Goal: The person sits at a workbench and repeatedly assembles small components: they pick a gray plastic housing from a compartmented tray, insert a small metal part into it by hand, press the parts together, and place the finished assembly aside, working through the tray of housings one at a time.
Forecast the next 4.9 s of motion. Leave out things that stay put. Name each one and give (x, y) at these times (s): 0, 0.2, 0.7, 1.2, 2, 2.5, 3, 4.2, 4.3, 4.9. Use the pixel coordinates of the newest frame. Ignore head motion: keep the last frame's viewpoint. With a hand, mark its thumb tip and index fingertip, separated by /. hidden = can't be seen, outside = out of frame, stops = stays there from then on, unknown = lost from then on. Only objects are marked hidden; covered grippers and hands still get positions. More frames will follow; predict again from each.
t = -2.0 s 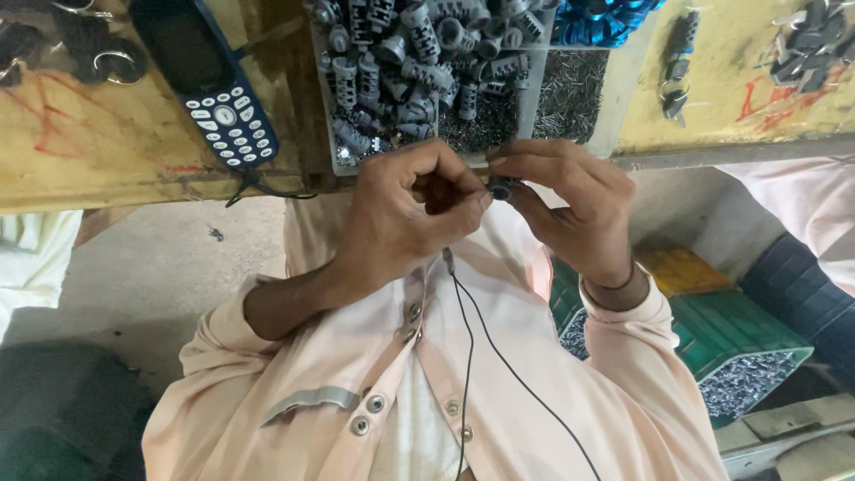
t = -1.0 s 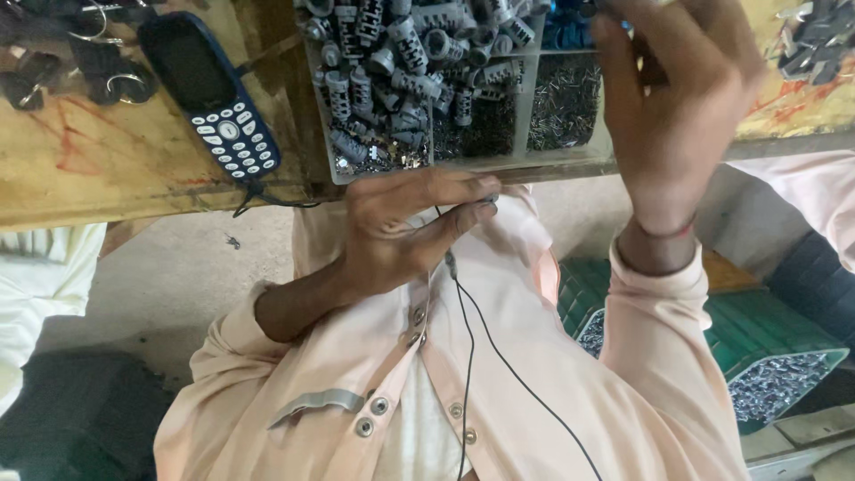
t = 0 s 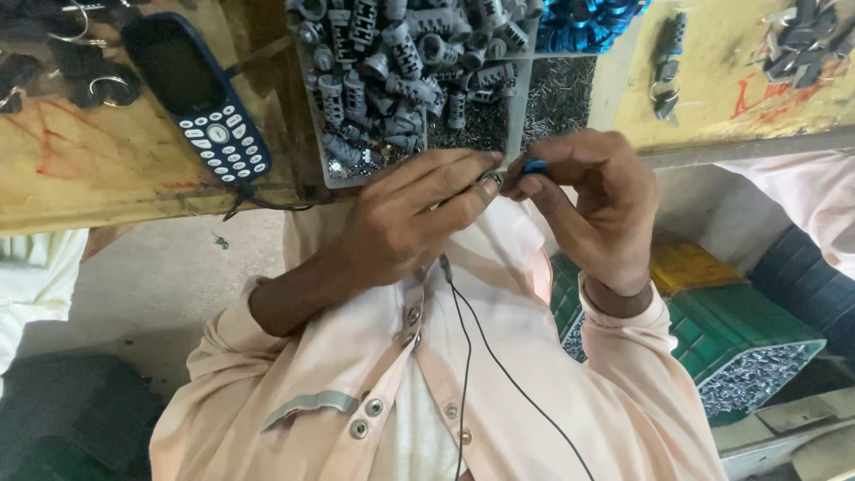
gray lock cylinder housing: (490, 180) (495, 183) (495, 208) (497, 202) (473, 209) (708, 118) hidden hidden hidden hidden
blue metal cap: (533, 167) (519, 182) (516, 191) (512, 201) (495, 207) (673, 84) hidden hidden hidden hidden
ring of black keys with lock cylinder: (667, 73) (667, 73) (667, 73) (681, 111) (492, 179) (606, 97) hidden hidden hidden hidden
left hand: (475, 205)/(484, 187) (480, 208)/(480, 196) (491, 226)/(507, 195) (505, 210)/(515, 177) (491, 225)/(491, 194) (446, 243)/(448, 238) (441, 238)/(443, 215) (374, 187)/(367, 187) (378, 189)/(368, 188) (365, 167)/(368, 156)
right hand: (529, 184)/(541, 151) (522, 193)/(522, 168) (494, 218)/(498, 165) (666, 132)/(694, 105) (480, 227)/(508, 171) (540, 143)/(616, 66) outside (500, 129)/(505, 118) (502, 129)/(508, 117) (503, 136)/(509, 132)

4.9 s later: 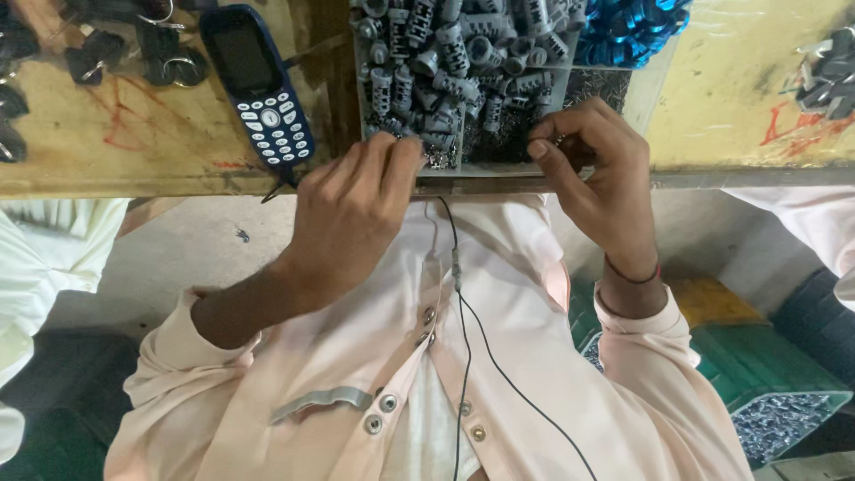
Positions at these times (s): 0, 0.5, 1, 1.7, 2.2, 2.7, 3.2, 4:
left hand: (401, 160)/(405, 150) (397, 179)/(418, 157) (400, 174)/(415, 137) (513, 185)/(521, 166) (514, 197)/(523, 178) (507, 192)/(516, 163) (507, 194)/(510, 181) (514, 183)/(521, 171)
right hand: (535, 142)/(541, 138) (530, 142)/(538, 135) (529, 144)/(534, 137) (539, 184)/(534, 180) (536, 196)/(536, 189) (523, 192)/(537, 180) (589, 134)/(598, 126) (527, 189)/(551, 180)

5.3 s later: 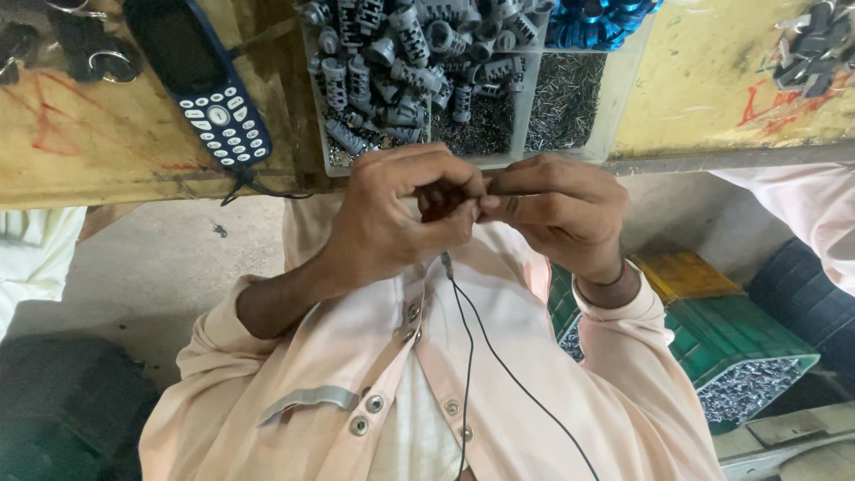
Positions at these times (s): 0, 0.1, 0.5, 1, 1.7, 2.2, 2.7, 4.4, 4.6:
gray lock cylinder housing: hidden hidden (496, 77) (507, 172) (482, 164) (496, 203) (498, 166) hidden hidden
blue metal cap: hidden hidden hidden hidden hidden hidden (612, 93) (513, 279) (513, 269)
left hand: (475, 211)/(474, 189) (476, 228)/(480, 213) (467, 216)/(474, 209) (474, 199)/(482, 193) (469, 168)/(470, 160) (488, 208)/(495, 186) (487, 170)/(487, 153) (497, 269)/(518, 257) (501, 268)/(521, 254)
right hand: (485, 210)/(495, 204) (488, 218)/(497, 214) (500, 103)/(499, 83) (505, 181)/(521, 143) (510, 173)/(496, 155) (614, 22)/(618, 8) (616, 91)/(610, 69) unknown

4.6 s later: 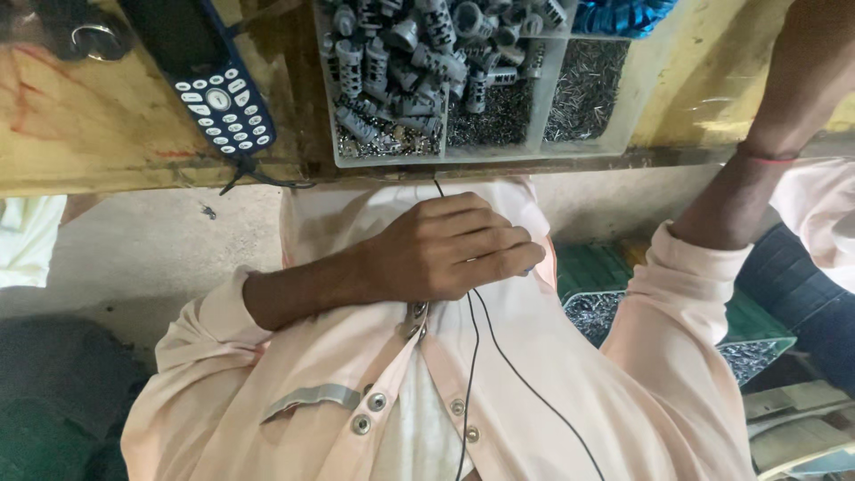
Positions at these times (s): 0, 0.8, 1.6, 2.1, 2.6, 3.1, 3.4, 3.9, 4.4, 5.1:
gray lock cylinder housing: hidden (510, 218) (497, 206) (559, 157) (633, 99) (721, 29) stops
blue metal cap: (525, 264) (528, 226) (515, 209) (527, 224) (516, 223) (711, 49) stops
ring of black-headed keys: hidden hidden (738, 95) (710, 180) (529, 227) (691, 86) stops
small metal shutter piece: hidden hidden hidden hidden hidden hidden hidden hidden (521, 181) (528, 206)
left hand: (514, 263)/(536, 250) (519, 240)/(536, 208) (510, 223)/(522, 189) (521, 237)/(533, 210) (510, 237)/(521, 211) (379, 156)/(392, 140) (396, 149)/(396, 147) (477, 173)/(495, 146) (508, 187)/(521, 167) (508, 206)/(522, 189)

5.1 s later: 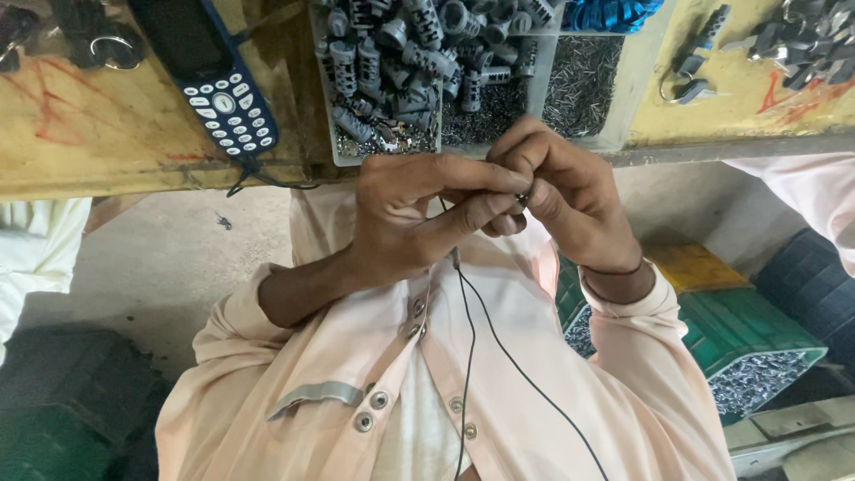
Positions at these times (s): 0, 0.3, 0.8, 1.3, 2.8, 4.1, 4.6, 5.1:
gray lock cylinder housing: (470, 91) (470, 91) (470, 91) (470, 91) (469, 88) (507, 171) (515, 203) (513, 186)
small metal shutter piece: (522, 199) (510, 188) (484, 182) (510, 160) (493, 218) hidden hidden hidden
left hand: (502, 200)/(514, 181) (499, 188)/(506, 164) (478, 190)/(481, 174) (498, 168)/(505, 158) (480, 219)/(482, 211) (496, 188)/(497, 157) (494, 221)/(513, 205) (491, 202)/(504, 194)
right hand: (531, 189)/(514, 193) (514, 175)/(528, 167) (581, 111)/(595, 103) (516, 170)/(534, 154) (476, 110)/(496, 82) (514, 174)/(523, 149) unknown

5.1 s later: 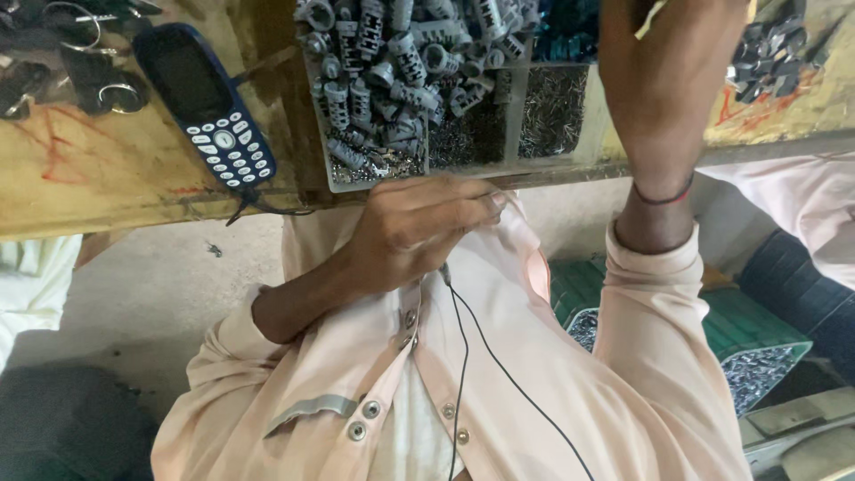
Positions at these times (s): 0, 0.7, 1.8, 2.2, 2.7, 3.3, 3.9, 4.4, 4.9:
gray lock cylinder housing: (665, 49) (665, 49) (664, 136) (536, 121) (482, 125) hidden hidden hidden hidden
blue metal cap: (658, 67) (658, 67) (672, 125) (544, 135) (496, 133) hidden hidden hidden hidden
ring of black-headed keys: (646, 100) (646, 100) (697, 122) (561, 178) (518, 171) hidden hidden hidden hidden
gray lock cylinder housing: (497, 203) (498, 181) (507, 209) (494, 211) (475, 216) (613, 46) hidden hidden hidden
blue metal cap: hidden (513, 192) (512, 210) (506, 208) (500, 207) hidden hidden hidden hidden
left hand: (478, 219)/(490, 211) (474, 211)/(483, 194) (506, 218)/(516, 188) (493, 216)/(499, 182) (490, 217)/(498, 185) (428, 209)/(414, 204) (380, 187)/(379, 178) (375, 195)/(395, 165) (425, 203)/(417, 179)

